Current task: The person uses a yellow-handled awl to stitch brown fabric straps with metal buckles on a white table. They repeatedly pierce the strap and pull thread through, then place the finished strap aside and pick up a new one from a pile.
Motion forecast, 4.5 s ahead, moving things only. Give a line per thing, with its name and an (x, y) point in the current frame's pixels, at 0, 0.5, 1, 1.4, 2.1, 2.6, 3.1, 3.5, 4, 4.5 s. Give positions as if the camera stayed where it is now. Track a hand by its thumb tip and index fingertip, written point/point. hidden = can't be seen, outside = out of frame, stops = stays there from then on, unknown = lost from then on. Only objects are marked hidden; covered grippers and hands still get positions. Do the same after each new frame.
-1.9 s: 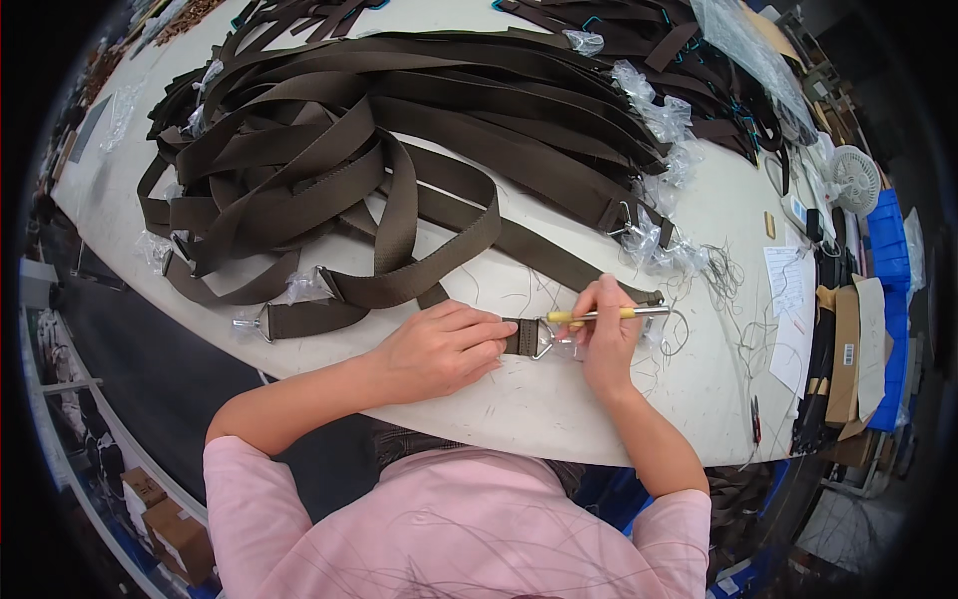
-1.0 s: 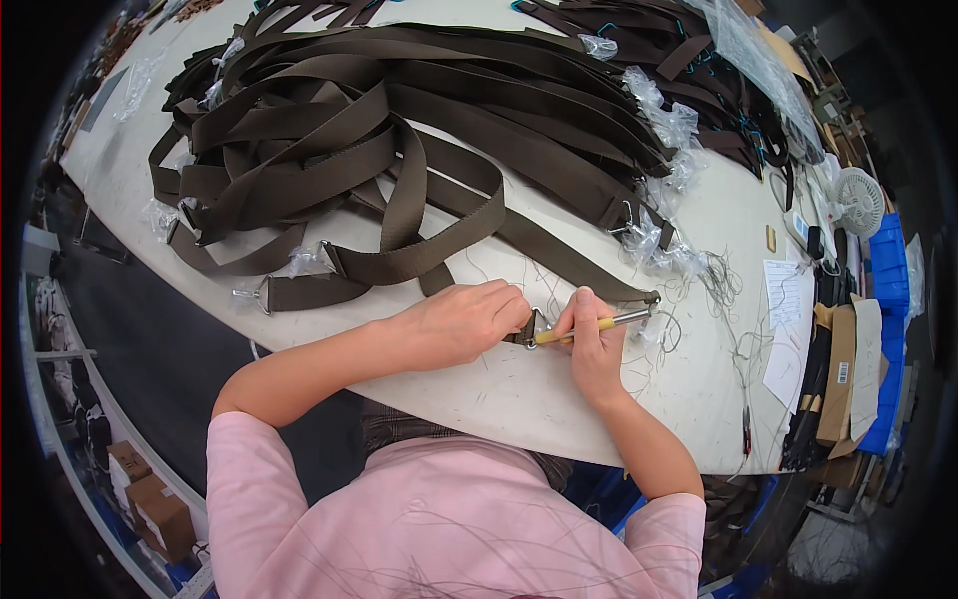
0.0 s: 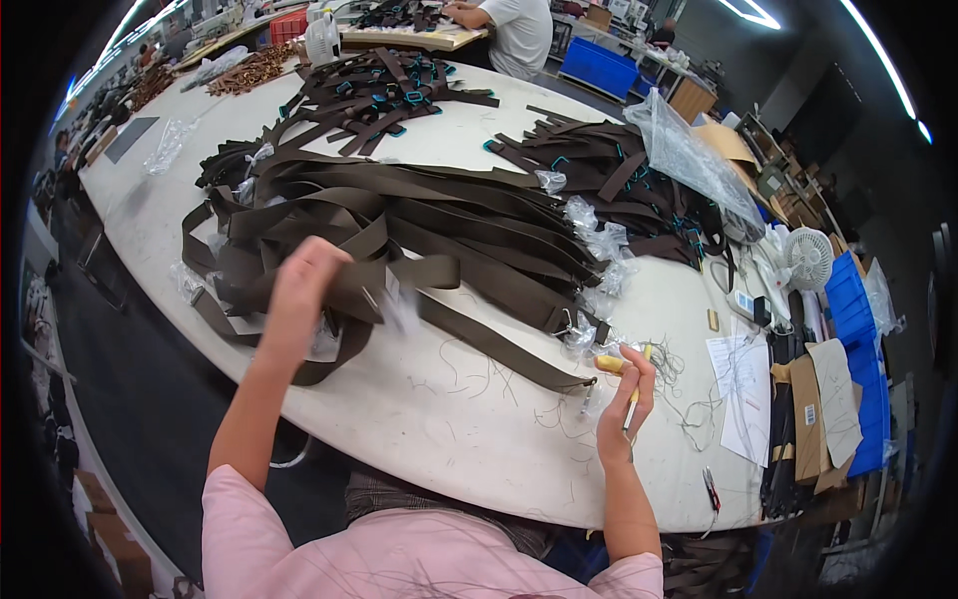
yellow-handled awl: (635, 398) (600, 385) (659, 278) (665, 292) (667, 349) (582, 477) (552, 436) (558, 433) (614, 396) (583, 404)
brown strap with metal buckle: (341, 285) (302, 323) stops
brown strap with metal buckle: (476, 335) (470, 337) (503, 292) (537, 290) (520, 314) (413, 351) (462, 326) (447, 335) (437, 335) (439, 336)
left hand: (339, 275)/(347, 283) (409, 389)/(394, 345) (478, 379)/(447, 317) (520, 424)/(528, 367) (577, 441)/(583, 431) (482, 449)/(506, 410) (464, 395)/(494, 376) (500, 413)/(525, 387) (506, 412)/(508, 404) (507, 415)/(526, 396)
right hand: (627, 368)/(619, 353) (581, 385)/(595, 373) (630, 275)/(640, 267) (638, 286)/(648, 275) (630, 348)/(646, 338) (532, 492)/(565, 472) (541, 441)/(539, 433) (546, 435)/(542, 429) (645, 372)/(589, 398) (588, 377)/(562, 405)

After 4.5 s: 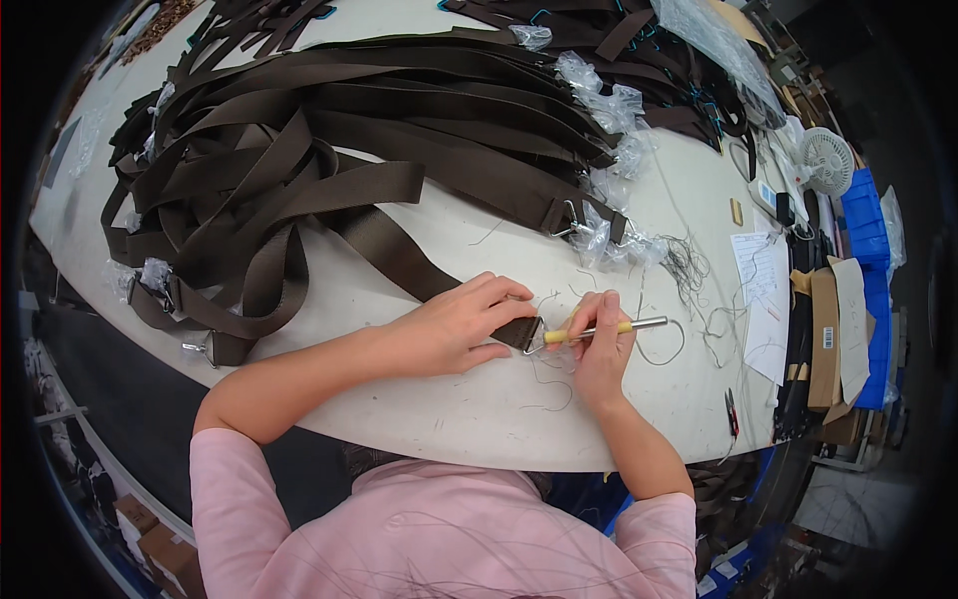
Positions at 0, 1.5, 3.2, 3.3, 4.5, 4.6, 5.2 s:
yellow-handled awl: (602, 329) (566, 344) (668, 308) (649, 306) (585, 306) stops
brown strap with metal buckle: (401, 259) (438, 238) (422, 229) stops
left hand: (506, 346)/(528, 321) (493, 348)/(499, 346) (506, 325)/(518, 315) (505, 325)/(510, 315) (512, 308)/(508, 300) (512, 307)/(508, 300) (509, 284)/(513, 278)
right hand: (607, 294)/(574, 330) (537, 342)/(552, 342) (683, 296)/(626, 295) (674, 278)/(615, 293) (575, 270)/(555, 311) (575, 270)/(555, 311) (582, 268)/(561, 312)

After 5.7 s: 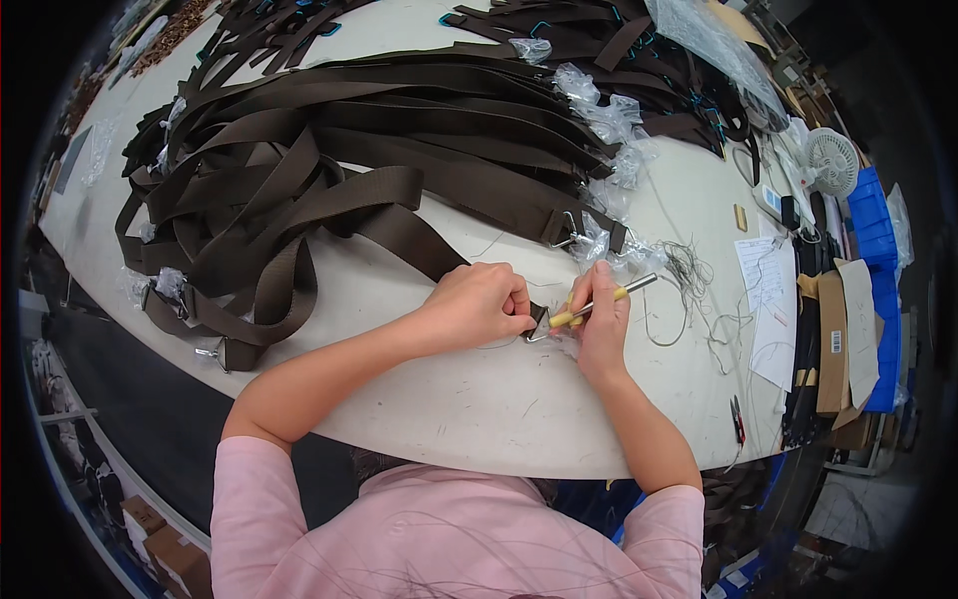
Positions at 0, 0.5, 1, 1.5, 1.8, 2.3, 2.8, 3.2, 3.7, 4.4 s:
yellow-handled awl: (602, 301) (584, 310) (580, 310) (609, 303) (604, 301) (601, 299) (639, 304) (600, 300) (596, 298) (618, 305)
left hand: (527, 326)/(510, 316) (521, 316)/(512, 312) (520, 316)/(509, 310) (526, 305)/(513, 304) (531, 299)/(518, 302) (532, 299)/(518, 303) (513, 297)/(519, 286) (505, 309)/(521, 298) (506, 307)/(521, 297) (476, 322)/(502, 288)
right hand: (606, 262)/(579, 308) (574, 272)/(554, 315) (569, 274)/(550, 316) (615, 264)/(588, 307) (609, 265)/(581, 301) (601, 262)/(577, 301) (652, 267)/(619, 301) (606, 263)/(575, 303) (600, 262)/(570, 298) (622, 277)/(599, 289)

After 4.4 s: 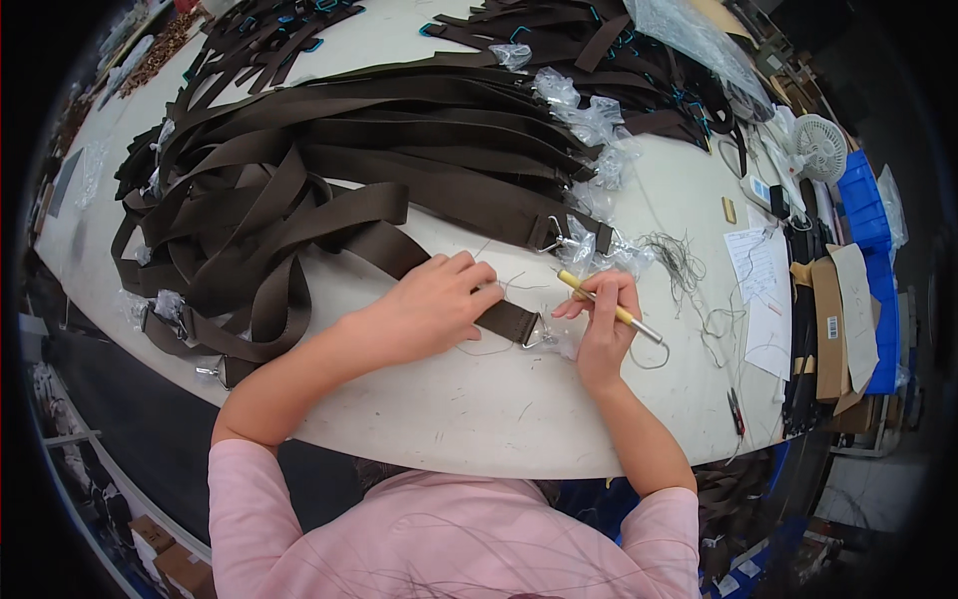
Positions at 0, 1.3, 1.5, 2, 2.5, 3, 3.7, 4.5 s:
yellow-handled awl: (608, 305) (633, 341) (580, 355) (570, 352) (594, 339) (614, 335) (592, 335) (635, 328)
brown strap with metal buckle: (397, 253) (424, 298) (426, 300) (429, 298) (427, 294) (434, 300) stops
left hand: (470, 328)/(493, 295) (493, 374)/(489, 357) (485, 369)/(484, 362) (490, 363)/(495, 355) (491, 339)/(500, 321) (531, 344)/(526, 338) stops
right hand: (610, 278)/(589, 291) (667, 336)/(602, 313) (601, 312)/(557, 360) (561, 316)/(542, 355) (603, 299)/(577, 344) (623, 295)/(599, 338) (591, 296)/(569, 338) (652, 289)/(626, 330)

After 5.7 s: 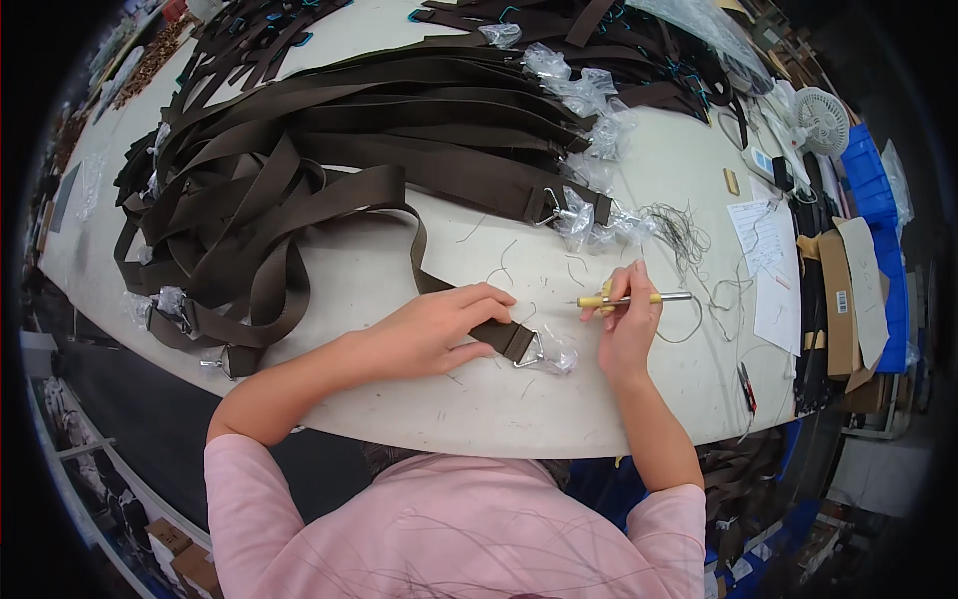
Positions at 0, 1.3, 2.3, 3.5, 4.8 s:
yellow-handled awl: (632, 299) (582, 312) (582, 309) (606, 297) (592, 292)
brown strap with metal buckle: (427, 280) hidden hidden (442, 258) (438, 257)
right hand: (638, 261)/(617, 303) (578, 273)/(560, 314) (579, 272)/(558, 313) (613, 257)/(583, 300) (588, 256)/(562, 294)

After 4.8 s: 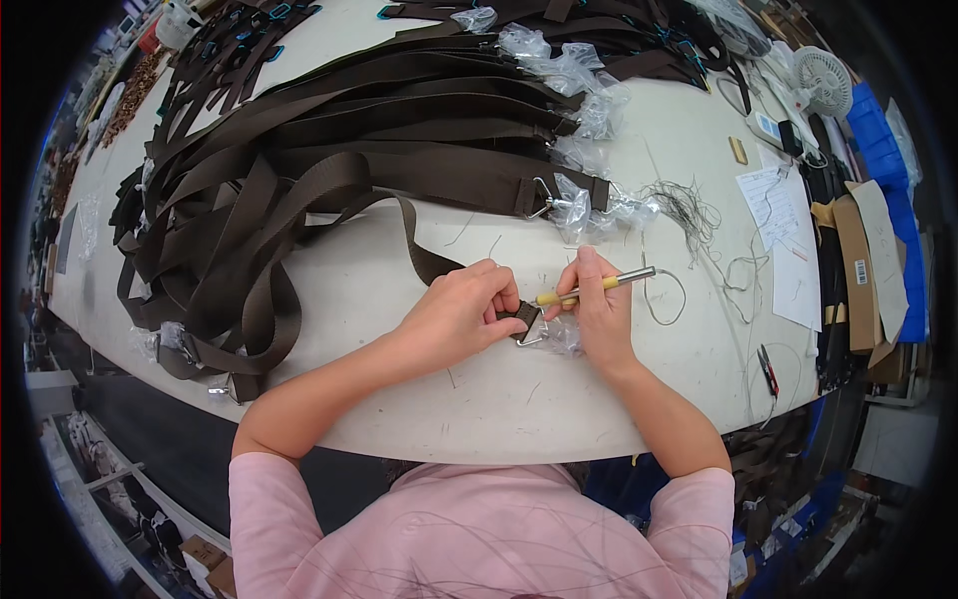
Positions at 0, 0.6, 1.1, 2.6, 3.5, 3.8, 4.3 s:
yellow-handled awl: (594, 286) (595, 285) (615, 283) (619, 296) (562, 344) (564, 330) (561, 340)
brown strap with metal buckle: (428, 264) (429, 263) (429, 262) (433, 266) (441, 280) (452, 270) (482, 245)
left hand: (518, 329)/(503, 310) (515, 330)/(504, 309) (506, 332)/(509, 307) (510, 319)/(506, 314) (504, 352)/(522, 318) (499, 336)/(496, 317) (496, 321)/(499, 310)
right hand: (586, 247)/(562, 290) (585, 248)/(562, 290) (618, 242)/(592, 286) (624, 254)/(592, 300) (536, 357)/(559, 344) (531, 331)/(560, 332) (517, 335)/(548, 338)

